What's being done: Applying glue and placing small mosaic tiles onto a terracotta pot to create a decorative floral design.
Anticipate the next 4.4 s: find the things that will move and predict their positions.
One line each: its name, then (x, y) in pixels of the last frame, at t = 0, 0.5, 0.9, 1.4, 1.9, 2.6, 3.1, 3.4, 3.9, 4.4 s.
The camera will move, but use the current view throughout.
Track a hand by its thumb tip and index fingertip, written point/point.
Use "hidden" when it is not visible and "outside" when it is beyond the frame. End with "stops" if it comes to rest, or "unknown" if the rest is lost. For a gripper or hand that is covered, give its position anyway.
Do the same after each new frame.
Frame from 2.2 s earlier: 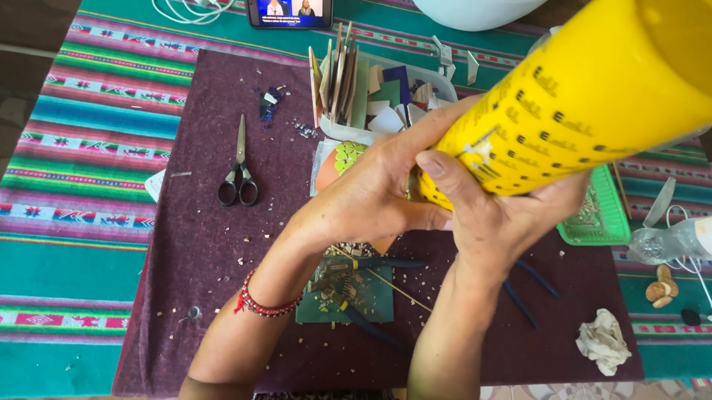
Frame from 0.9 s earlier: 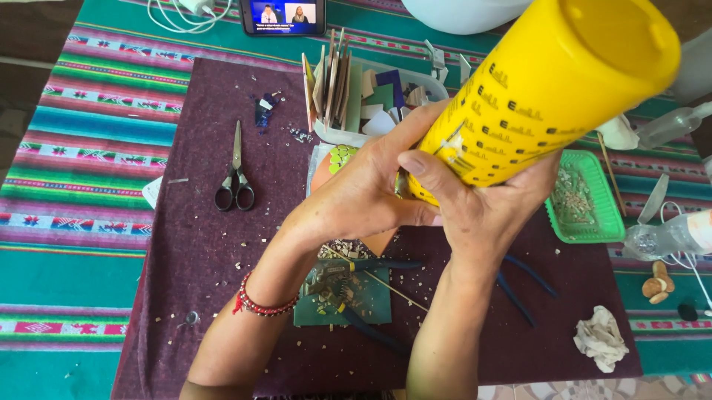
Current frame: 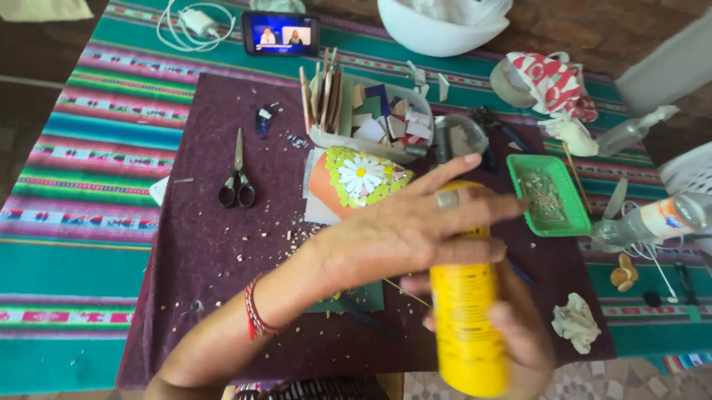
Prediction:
yellow glue bottle: (467, 294) (525, 192) (509, 166) (474, 172) (465, 174) stops
tile nippers with blue and yellow handles: (354, 308) (354, 308) (354, 308) (354, 308) (349, 297) (349, 273) (348, 268) (356, 260) (365, 262) (368, 259)
left hand: (454, 241)/(499, 243) (465, 234)/(503, 176) (478, 194)/(491, 139) (466, 224)/(467, 164) (330, 284)/(362, 251) (291, 250)/(300, 246) (323, 300)/(325, 298) (320, 265)/(323, 268) (314, 253)/(329, 257) (316, 255)/(330, 264)
right hand: (491, 301)/(460, 242) (479, 219)/(526, 180) (474, 180)/(513, 154) (469, 188)/(496, 165) (349, 330)/(354, 256) (376, 296)/(370, 248) (377, 276)/(365, 252) (379, 273)/(374, 252) (379, 271)/(374, 254) (378, 268)/(386, 253)

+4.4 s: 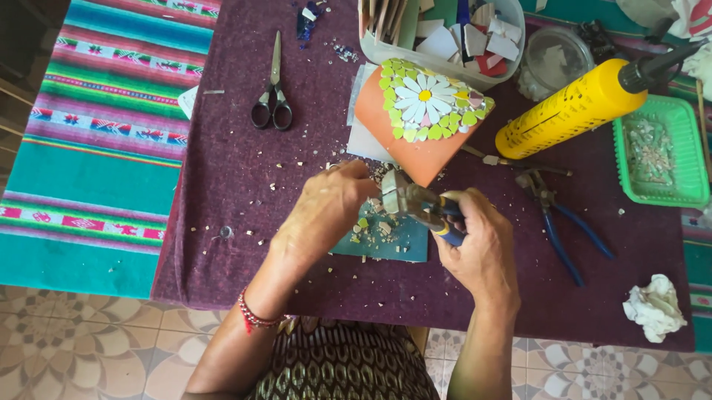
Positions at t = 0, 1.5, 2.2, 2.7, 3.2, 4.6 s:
tile nippers with blue and yellow handles: (428, 209) (434, 204) (427, 206) (407, 216) (384, 216) (366, 187)
small lime-green mosaic tile: hidden hidden (375, 168) (378, 178) (390, 185) (460, 131)
left hand: (359, 193)/(373, 204) (382, 191)/(395, 180) (361, 166)/(376, 159) (368, 178)/(376, 168) (383, 187)/(387, 175) (428, 160)/(429, 165)
right hand: (429, 217)/(442, 201) (449, 217)/(451, 201) (433, 230)/(452, 199) (403, 237)/(425, 197) (368, 246)/(403, 187) (464, 133)/(467, 123)

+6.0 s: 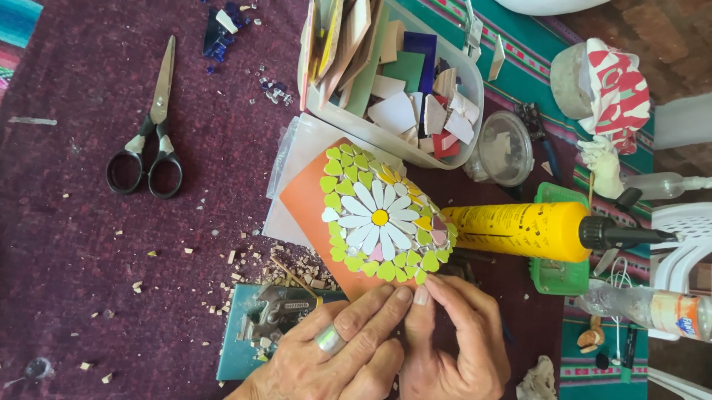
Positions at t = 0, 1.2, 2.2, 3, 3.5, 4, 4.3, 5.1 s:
left hand: (392, 358)/(390, 347) (394, 354)/(387, 351) (386, 364)/(383, 357) (374, 356)/(377, 357) (374, 360)/(374, 358) (400, 368)/(394, 356) (399, 354)/(384, 351) (389, 356)/(389, 359)
right hand: (424, 284)/(430, 279) (432, 293)/(441, 292) (451, 297)/(427, 289) (448, 288)/(422, 267) (449, 283)/(420, 270) (456, 299)/(445, 287) (426, 290)/(431, 284) (455, 304)/(458, 300)

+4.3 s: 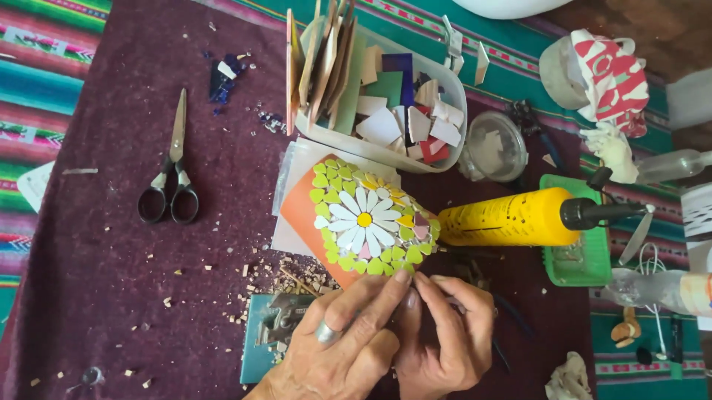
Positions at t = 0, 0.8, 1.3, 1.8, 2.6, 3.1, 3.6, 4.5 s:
left hand: (388, 337)/(379, 339) (380, 340)/(383, 344) (388, 333)/(387, 341) (388, 325)/(392, 338) (380, 328)/(386, 337) (387, 355)/(381, 349) (385, 347)/(380, 344) (365, 378)/(399, 374)
right hand: (415, 281)/(419, 275) (446, 293)/(448, 289) (443, 293)/(421, 280) (437, 291)/(422, 280) (426, 289)/(417, 280) (428, 285)/(420, 273) (425, 284)/(417, 274) (424, 289)/(428, 273)

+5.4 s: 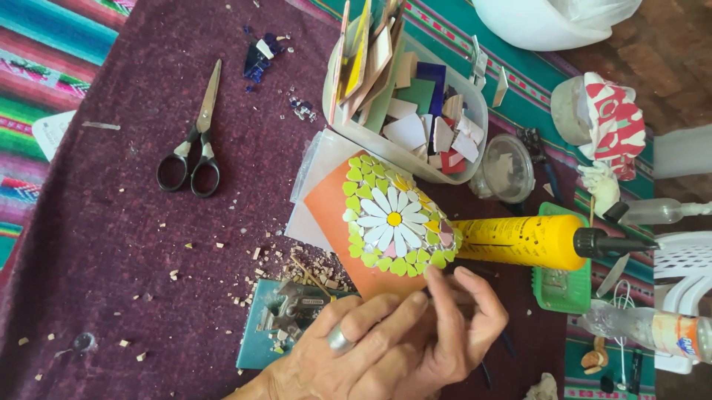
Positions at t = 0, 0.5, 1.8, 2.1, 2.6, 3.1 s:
yellow glue bottle: (523, 241) (523, 241) outside outside (700, 254) (674, 253)
left hand: (407, 347)/(414, 333) (469, 378)/(470, 349) outside outside outside/(646, 316) (506, 389)/(567, 315)
right hand: (430, 294)/(432, 268) (487, 299)/(517, 288) outside outside (534, 383)/(672, 315) (503, 341)/(638, 294)

